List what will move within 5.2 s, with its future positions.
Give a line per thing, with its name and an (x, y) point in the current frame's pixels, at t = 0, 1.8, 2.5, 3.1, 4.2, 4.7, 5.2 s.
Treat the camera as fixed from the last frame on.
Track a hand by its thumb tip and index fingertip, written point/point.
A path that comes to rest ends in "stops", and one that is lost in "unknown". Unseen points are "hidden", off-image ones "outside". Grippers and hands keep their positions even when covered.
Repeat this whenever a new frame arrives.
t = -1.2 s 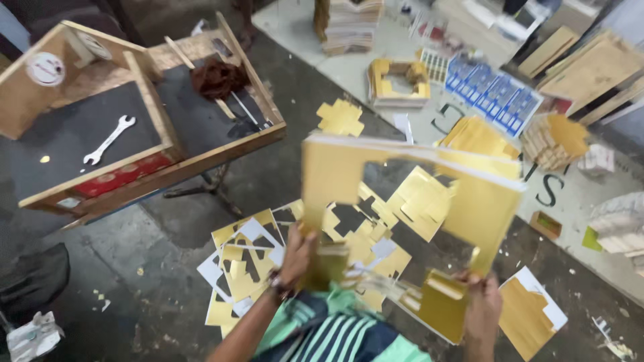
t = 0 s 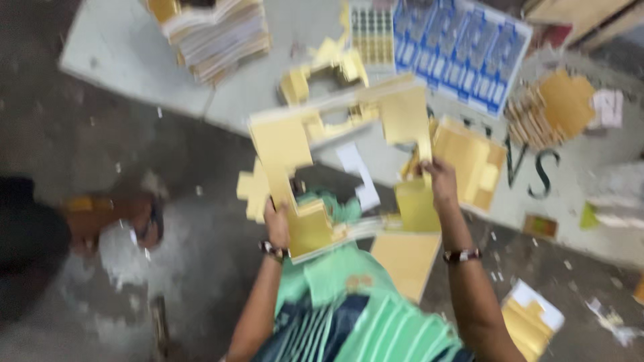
stack of gold cardboard offcut frames: (344, 169) (327, 101) stops
left hand: (286, 194)/(282, 183) (304, 181)/(301, 176) (369, 296)/(370, 283) outside outside outside outside
right hand: (422, 157)/(416, 159) (374, 172)/(377, 171) outside outside outside outside outside

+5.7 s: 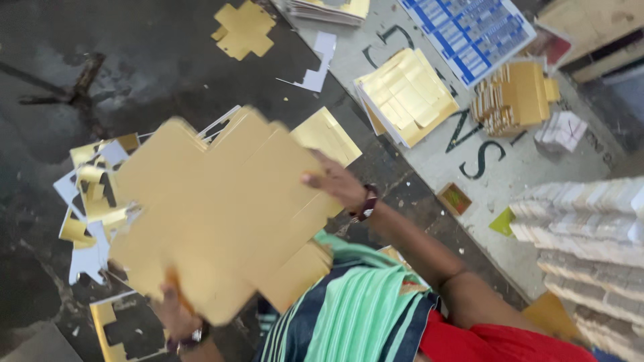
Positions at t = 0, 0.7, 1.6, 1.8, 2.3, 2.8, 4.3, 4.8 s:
stack of cross-shaped gold box blanks: (223, 214) outside outside outside (512, 2) (528, 90) (497, 119) (497, 119)
left hand: (168, 290)/(158, 266) outside outside outside outside (511, 66)/(505, 67) (495, 86)/(481, 83) (449, 45)/(443, 53)
right hand: (305, 179)/(297, 152) (383, 50)/(397, 38) outside outside (510, 50)/(502, 61) (539, 119)/(538, 132) (461, 67)/(448, 73) (453, 61)/(448, 67)

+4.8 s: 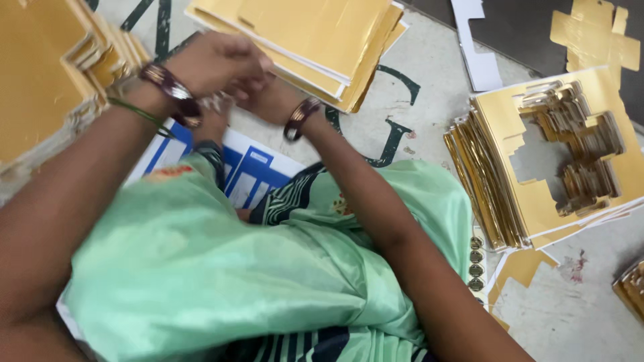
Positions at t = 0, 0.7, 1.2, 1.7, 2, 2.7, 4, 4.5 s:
bundle of rectangular gold die-cut sheets: (302, 28) outside (307, 8) outside outside (309, 106) (290, 146) (308, 123)
left hand: (268, 60)/(269, 61) outside outside outside outside (215, 99)/(216, 78) (321, 173)/(327, 172) (323, 136)/(356, 128)
right hand: (225, 99)/(232, 90) (373, 8)/(384, 3) outside/(388, 10) outside (387, 3)/outside (397, 144)/(399, 138) (368, 112)/(360, 126) (404, 51)/(405, 51)

